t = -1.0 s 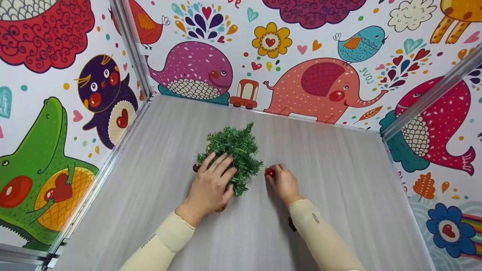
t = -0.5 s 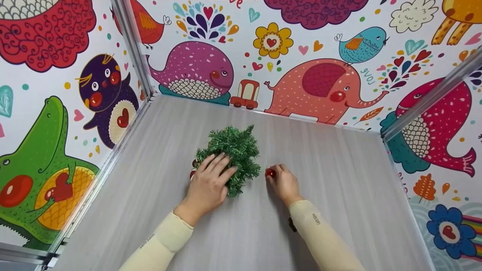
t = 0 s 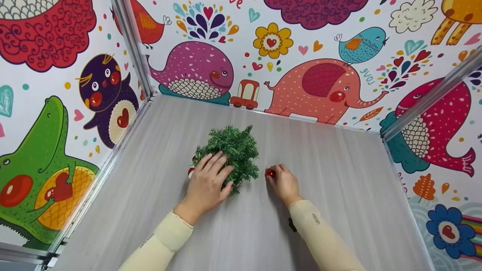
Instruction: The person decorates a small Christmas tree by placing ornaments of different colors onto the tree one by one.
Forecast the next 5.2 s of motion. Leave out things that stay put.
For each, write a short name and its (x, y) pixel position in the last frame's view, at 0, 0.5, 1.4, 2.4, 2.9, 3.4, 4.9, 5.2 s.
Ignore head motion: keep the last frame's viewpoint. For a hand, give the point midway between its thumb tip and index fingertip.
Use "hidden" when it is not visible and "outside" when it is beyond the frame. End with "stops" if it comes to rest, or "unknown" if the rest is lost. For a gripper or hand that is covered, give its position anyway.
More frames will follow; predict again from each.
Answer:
shiny red ball ornament: (270, 173) (270, 173) (273, 172) (268, 175) (262, 182) (256, 187) (243, 192) (244, 191)
left hand: (232, 177) (224, 175) (225, 175) (233, 178) (242, 179) (244, 182) (238, 186) (238, 185)
right hand: (269, 176) (269, 176) (272, 175) (269, 178) (262, 185) (256, 190) (240, 193) (242, 190)

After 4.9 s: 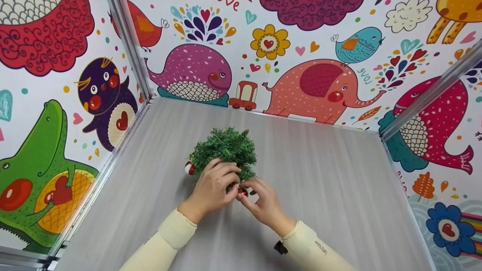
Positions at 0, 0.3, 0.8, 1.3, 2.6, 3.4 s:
left hand: (236, 186) (237, 185) (240, 181) stops
right hand: (239, 194) (241, 191) (250, 183) (251, 178) (249, 184) (250, 187)

